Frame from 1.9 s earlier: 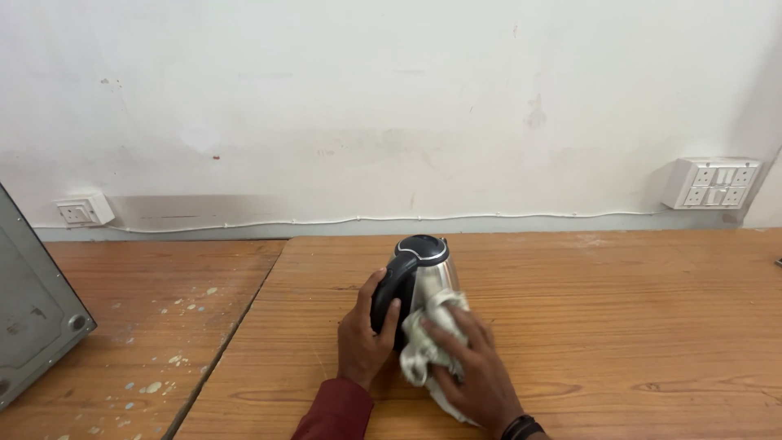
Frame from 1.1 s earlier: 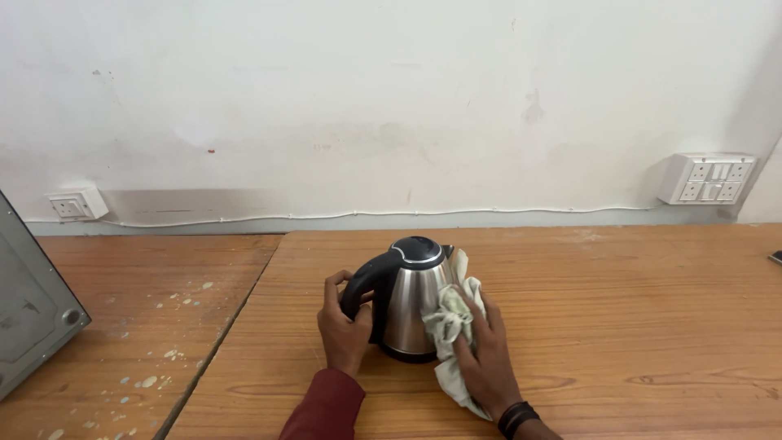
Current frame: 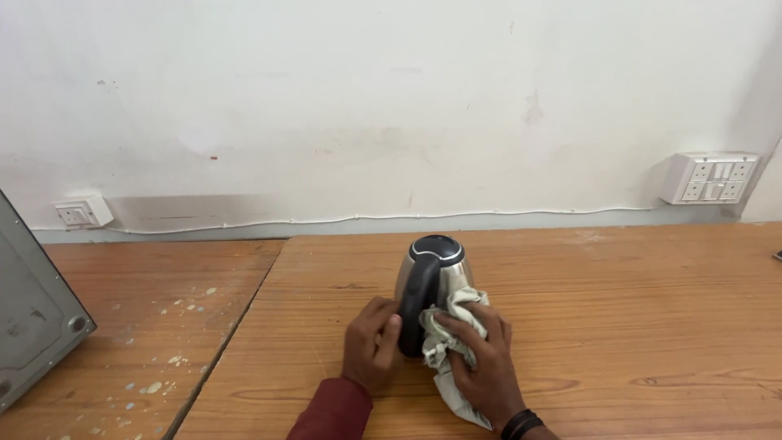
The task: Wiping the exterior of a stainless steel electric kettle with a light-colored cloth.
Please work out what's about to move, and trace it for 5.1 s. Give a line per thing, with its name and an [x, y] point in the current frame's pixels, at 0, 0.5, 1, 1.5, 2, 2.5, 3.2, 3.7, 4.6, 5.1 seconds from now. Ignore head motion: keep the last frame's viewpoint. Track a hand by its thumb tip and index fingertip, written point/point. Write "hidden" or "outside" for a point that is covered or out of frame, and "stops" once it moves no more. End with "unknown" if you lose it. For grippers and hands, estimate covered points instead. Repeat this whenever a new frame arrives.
stainless steel electric kettle: [434, 292] [424, 287] [415, 286] [411, 291] [410, 293] [407, 292] [402, 296] [408, 321] [410, 341] [413, 341]
light-colored cloth: [455, 346] [451, 349] [452, 343] [450, 345] [451, 346] [450, 344] [451, 344] [473, 342] [472, 361] [474, 365]
left hand: [396, 315]/[403, 308] [431, 329]/[418, 313] [405, 318]/[382, 277] [386, 307]/[375, 275] [377, 309]/[373, 269] [368, 297]/[355, 276] [358, 290]/[343, 272] [353, 291]/[343, 282] [362, 296]/[360, 269] [359, 292]/[352, 269]
right hand: [457, 352]/[440, 314] [447, 354]/[436, 321] [449, 348]/[444, 314] [450, 348]/[443, 313] [450, 349]/[442, 315] [450, 348]/[442, 314] [451, 348]/[444, 315] [478, 326]/[481, 303] [471, 335]/[464, 318] [472, 327]/[464, 316]

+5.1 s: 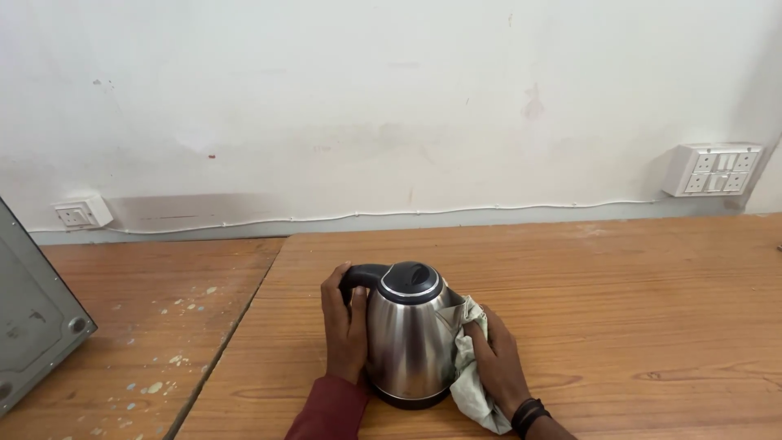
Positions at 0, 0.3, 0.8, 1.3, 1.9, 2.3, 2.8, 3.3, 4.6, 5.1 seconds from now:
stainless steel electric kettle: [411, 335] [414, 331] [419, 317] [418, 306] [421, 292] [424, 295] [417, 316] [433, 320] [431, 329] [412, 300]
light-colored cloth: [473, 358] [471, 351] [472, 337] [453, 331] [417, 339] [418, 322] [410, 297] [459, 266] [492, 362] [467, 336]
left hand: [356, 287]/[349, 265] [362, 287]/[350, 268] [369, 287]/[355, 265] [376, 288]/[361, 264] [394, 296]/[377, 267] [393, 307]/[379, 266] [384, 313]/[381, 279] [382, 314]/[386, 293] [376, 297]/[377, 295] [368, 289]/[359, 286]
right hand: [470, 320]/[462, 309] [473, 324]/[472, 307] [473, 329]/[472, 298] [447, 358]/[436, 317] [429, 368]/[408, 328] [427, 337]/[400, 315] [404, 283]/[397, 263] [430, 245]/[429, 231] [489, 302]/[473, 305] [429, 358]/[449, 283]

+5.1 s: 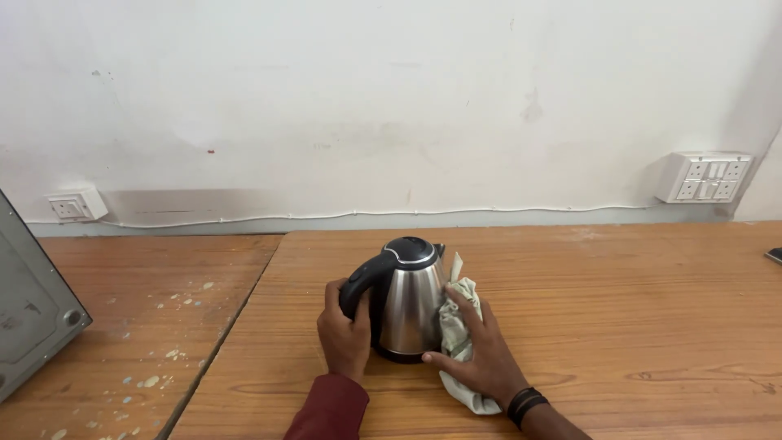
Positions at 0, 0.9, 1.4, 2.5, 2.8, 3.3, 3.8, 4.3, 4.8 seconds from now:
stainless steel electric kettle: [408, 301] [409, 282] [407, 300] [415, 308] [413, 306] [407, 302] [407, 310] [410, 313] [424, 312]
light-colored cloth: [462, 336] [441, 332] [463, 320] [472, 329] [466, 329] [452, 326] [462, 331] [468, 330] [474, 331]
left hand: [365, 289]/[356, 286] [396, 312]/[378, 277] [357, 308]/[348, 283] [392, 301]/[371, 275] [428, 327]/[374, 263] [424, 323]/[371, 263] [367, 289]/[327, 266] [355, 286]/[336, 286] [379, 297]/[366, 271]
right hand: [424, 358]/[445, 284] [452, 348]/[427, 304] [476, 333]/[487, 271] [473, 323]/[469, 296] [466, 330]/[467, 291] [459, 340]/[445, 305] [472, 337]/[463, 290] [474, 331]/[471, 288] [480, 336]/[474, 298]

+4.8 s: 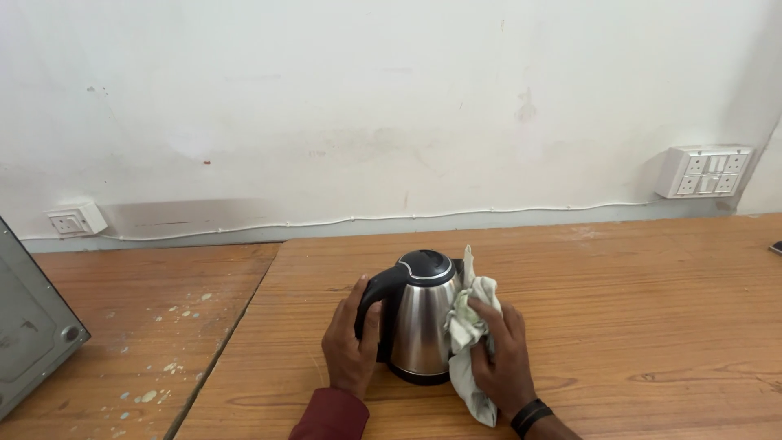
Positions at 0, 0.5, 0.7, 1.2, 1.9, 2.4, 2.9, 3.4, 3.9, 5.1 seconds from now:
stainless steel electric kettle: [422, 318] [417, 309] [412, 305] [413, 304] [414, 304] [413, 305] [414, 305] [411, 302] [414, 308] [447, 324]
light-colored cloth: [473, 336] [447, 349] [444, 348] [451, 348] [460, 347] [461, 349] [466, 339] [445, 352] [461, 336] [512, 320]
left hand: [376, 304]/[363, 278] [379, 308]/[370, 280] [383, 308]/[375, 282] [387, 310]/[376, 285] [388, 309]/[379, 282] [389, 309]/[379, 284] [388, 311]/[369, 287] [384, 310]/[369, 290] [370, 317]/[366, 297] [397, 316]/[391, 309]
right hand: [479, 341]/[472, 303] [452, 363]/[437, 332] [451, 359]/[438, 329] [458, 356]/[445, 326] [471, 343]/[459, 311] [471, 344]/[460, 311] [477, 335]/[474, 301] [456, 358]/[432, 337] [474, 341]/[457, 304] [525, 328]/[534, 286]

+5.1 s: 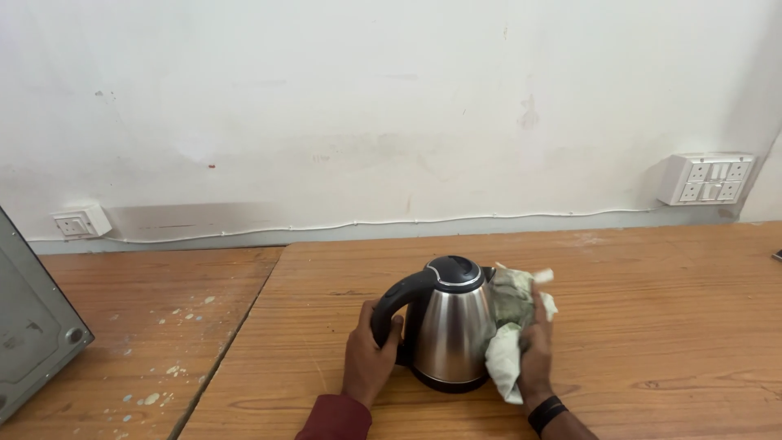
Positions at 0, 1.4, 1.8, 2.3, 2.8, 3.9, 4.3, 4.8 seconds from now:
stainless steel electric kettle: [448, 324] [422, 294] [419, 292] [426, 301] [427, 301] [422, 324] [430, 340] [429, 339]
light-colored cloth: [513, 320] [438, 330] [431, 341] [452, 328] [456, 327] [480, 336] [490, 340] [489, 339]
left hand: [400, 315]/[394, 308] [396, 323]/[386, 302] [404, 321]/[383, 299] [402, 332]/[395, 298] [406, 332]/[397, 299] [369, 331]/[369, 334] [371, 312]/[348, 287] [369, 313]/[367, 287]
right hand: [526, 328]/[534, 287] [448, 373]/[424, 327] [432, 383]/[427, 339] [447, 351]/[479, 297] [453, 348]/[477, 297] [489, 327]/[482, 307] [502, 326]/[489, 314] [500, 326]/[486, 315]

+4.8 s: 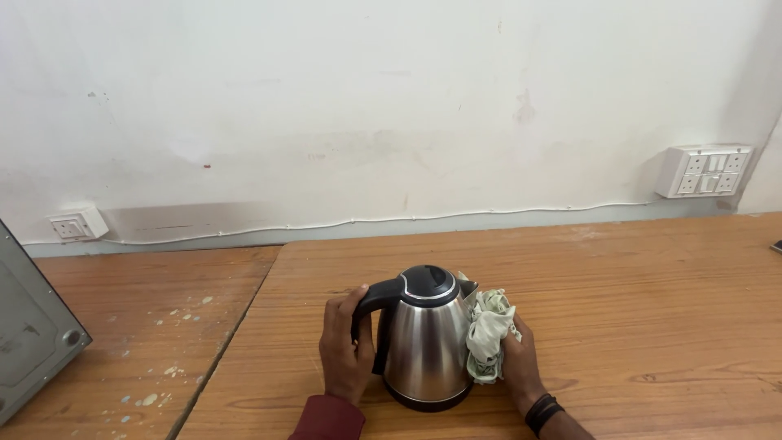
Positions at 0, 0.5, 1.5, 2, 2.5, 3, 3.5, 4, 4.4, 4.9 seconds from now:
stainless steel electric kettle: [426, 337] [420, 337] [406, 303] [408, 305] [417, 316] [419, 319] [417, 320] [418, 320] [422, 328] [422, 319]
light-colored cloth: [489, 335] [481, 339] [433, 353] [447, 342] [474, 331] [480, 331] [478, 331] [479, 331] [487, 330] [491, 316]
left hand: [365, 312]/[363, 286] [359, 310]/[351, 287] [371, 307]/[364, 276] [371, 306]/[365, 277] [371, 311]/[369, 280] [372, 311]/[366, 281] [368, 310]/[356, 291] [370, 309]/[355, 284] [366, 307]/[344, 281] [386, 314]/[373, 289]
right hand: [500, 323]/[486, 311] [486, 340]/[490, 300] [437, 369]/[433, 323] [455, 343]/[458, 308] [486, 323]/[482, 299] [491, 317]/[483, 300] [490, 319]/[483, 301] [490, 318]/[481, 301] [500, 314]/[490, 298] [503, 313]/[503, 294]

